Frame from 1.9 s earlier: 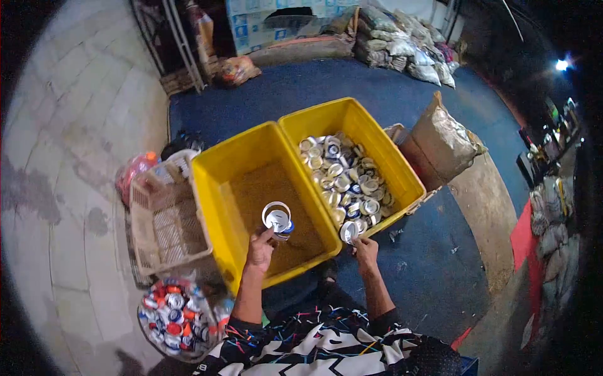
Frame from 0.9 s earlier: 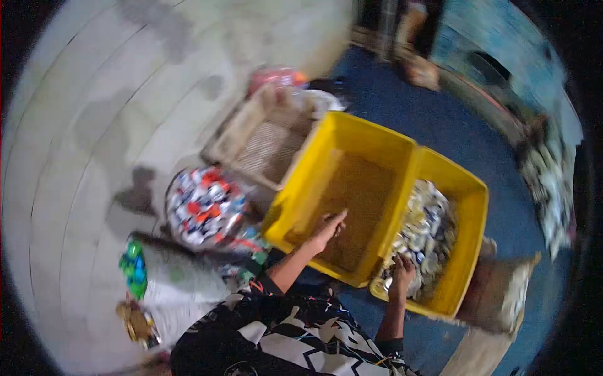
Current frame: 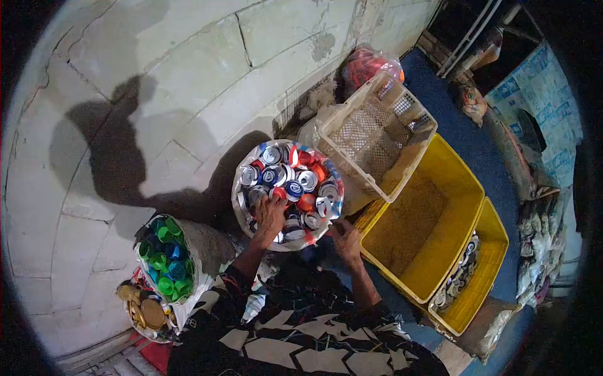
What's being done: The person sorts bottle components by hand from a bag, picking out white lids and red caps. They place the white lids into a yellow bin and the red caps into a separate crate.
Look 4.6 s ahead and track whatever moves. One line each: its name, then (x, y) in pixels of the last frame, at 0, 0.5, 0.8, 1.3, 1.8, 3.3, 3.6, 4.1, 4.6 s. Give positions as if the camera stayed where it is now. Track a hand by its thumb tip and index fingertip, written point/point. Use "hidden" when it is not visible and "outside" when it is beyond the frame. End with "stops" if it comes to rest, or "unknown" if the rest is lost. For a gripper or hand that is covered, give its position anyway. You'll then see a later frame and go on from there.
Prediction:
red cap: (278, 195) (263, 196) (249, 206) (255, 196) (260, 199) (380, 232) (421, 276) (458, 321) (495, 315)
red cap with loop strap: (306, 202) (306, 202) (306, 202) (306, 202) (309, 188) (378, 237) (410, 281) (436, 336) (465, 333)
left hand: (281, 211)/(283, 200) (268, 210)/(268, 207) (260, 215)/(253, 213) (269, 199)/(264, 194) (253, 200)/(259, 199) (388, 242)/(384, 240) (419, 294)/(417, 288) (457, 326)/(456, 317) (492, 320)/(493, 316)
right hand: (331, 227)/(333, 223) (306, 178)/(310, 172) (281, 153)/(289, 142) (303, 191)/(304, 178) (301, 215)/(296, 204) (385, 253)/(392, 244) (425, 297)/(427, 290) (450, 350)/(449, 346) (479, 342)/(477, 341)

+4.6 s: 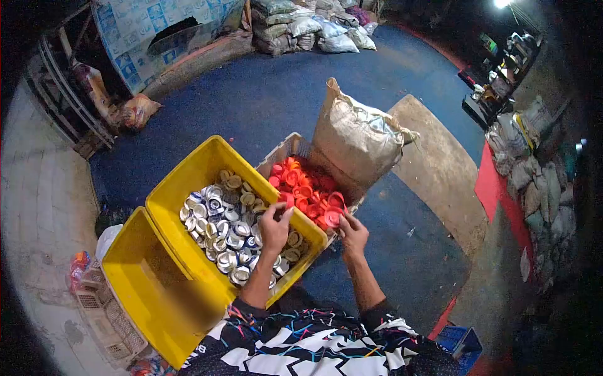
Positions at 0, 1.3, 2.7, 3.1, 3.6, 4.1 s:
left hand: (291, 209)/(287, 205) (262, 375)/(261, 373) outside outside outside outside

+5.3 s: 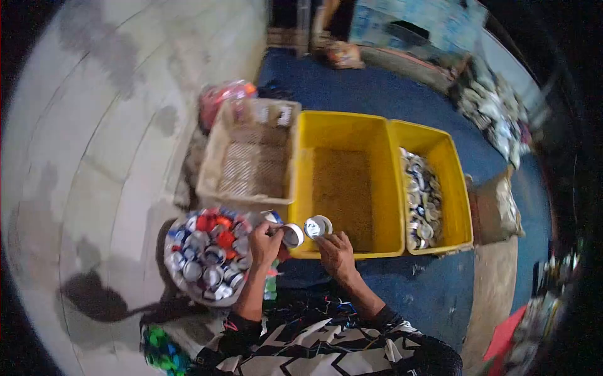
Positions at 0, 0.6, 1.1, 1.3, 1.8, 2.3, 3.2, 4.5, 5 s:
white and blue lid: (285, 232) (428, 194) hidden hidden hidden hidden hidden hidden hidden
white lid: (318, 227) (452, 192) hidden hidden hidden hidden hidden hidden hidden
left hand: (282, 229)/(279, 227) (435, 179)/(434, 179) (414, 162)/(412, 162) (375, 191)/(368, 192) (214, 281)/(207, 280) (208, 277)/(202, 275) (205, 283)/(200, 272) (211, 279)/(208, 280) (202, 276)/(203, 271)
right hand: (323, 246)/(318, 240) (448, 207)/(448, 200) (445, 194)/(446, 188) (414, 201)/(414, 197) (242, 265)/(238, 258) (212, 265)/(208, 247) (215, 287)/(210, 274) (261, 255)/(260, 250) (248, 263)/(245, 256)

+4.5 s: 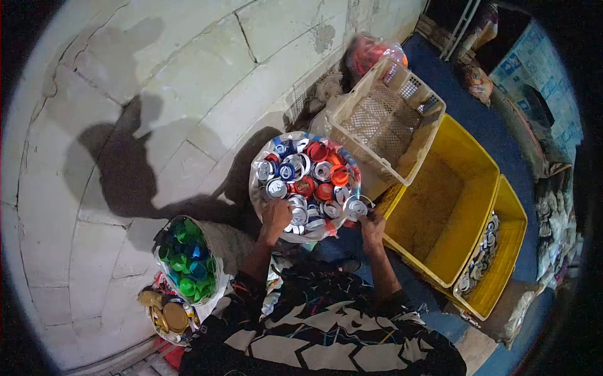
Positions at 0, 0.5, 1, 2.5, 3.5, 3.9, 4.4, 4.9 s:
white and blue lid: (296, 214) (298, 206) (400, 232) hidden hidden hidden hidden hidden
white lid with ring: (355, 208) (355, 210) (415, 250) hidden hidden hidden hidden hidden
red cap: (304, 186) (304, 186) (304, 186) (304, 186) (308, 185) (312, 187) (318, 191) (422, 253)
orange-red cap: (339, 176) (339, 176) (339, 176) (339, 176) (348, 174) (364, 203) (360, 209) (442, 273)
left hand: (293, 209)/(288, 208) (296, 203)/(299, 199) (397, 229)/(400, 231) (416, 214)/(408, 225) (306, 196)/(305, 183) (309, 189)/(310, 177) (326, 201)/(312, 178) (425, 273)/(433, 246)
right hand: (359, 215)/(360, 210) (353, 217)/(352, 208) (413, 255)/(414, 250) (473, 243)/(473, 238) (352, 187)/(350, 178) (362, 216)/(363, 210) (360, 227)/(359, 219) (431, 289)/(435, 284)

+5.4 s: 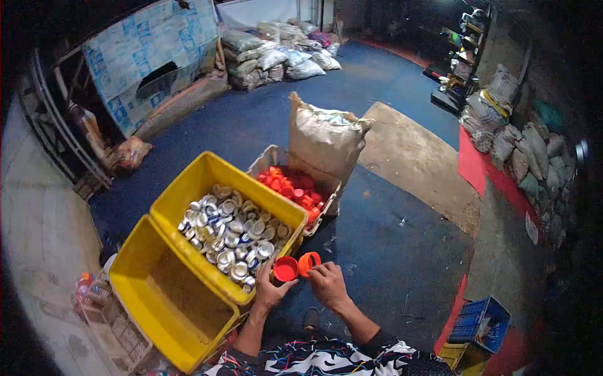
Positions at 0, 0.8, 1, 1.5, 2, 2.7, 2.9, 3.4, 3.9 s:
red cap: (285, 269) (282, 177) (284, 162) hidden hidden hidden hidden hidden hidden
orange-red cap: (309, 264) (298, 171) (300, 153) hidden hidden hidden hidden hidden hidden
left hand: (294, 282)/(273, 258) (295, 200)/(281, 182) (294, 184)/(279, 166) (276, 158)/(263, 153) (251, 235)/(252, 245) outside outside outside outside
right hand: (309, 279)/(308, 273) (307, 195)/(306, 192) (307, 178)/(305, 174) (305, 152)/(301, 146) (286, 206)/(281, 201) outside outside outside outside

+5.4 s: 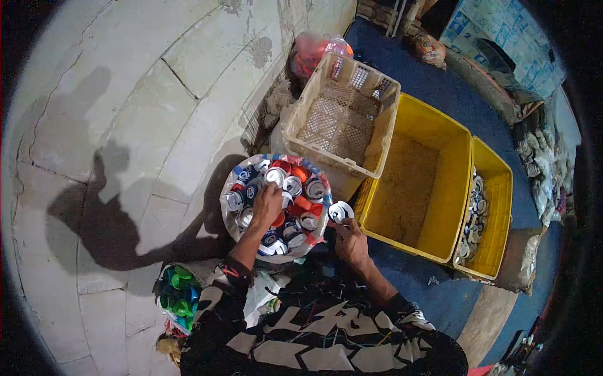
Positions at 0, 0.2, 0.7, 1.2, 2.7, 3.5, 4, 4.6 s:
white lid with ring: (341, 213) (342, 211) (358, 210) (466, 245) hidden hidden hidden hidden
white and blue lid: (275, 178) (255, 174) (322, 216) (455, 223) hidden hidden hidden hidden
white lid: hidden hidden hidden hidden hidden (264, 183) (318, 213) (309, 226)
left hand: (278, 197)/(278, 193) (267, 187)/(267, 182) (324, 208)/(330, 211) (457, 221)/(457, 217) (267, 232)/(261, 235) (263, 244)/(258, 245) (256, 226)/(254, 221) (233, 231)/(230, 227)
right hand: (340, 236)/(336, 226) (340, 233)/(337, 224) (365, 239)/(363, 228) (461, 256)/(463, 253) (309, 220)/(309, 212) (261, 191)/(266, 188) (320, 223)/(326, 217) (322, 230)/(325, 224)

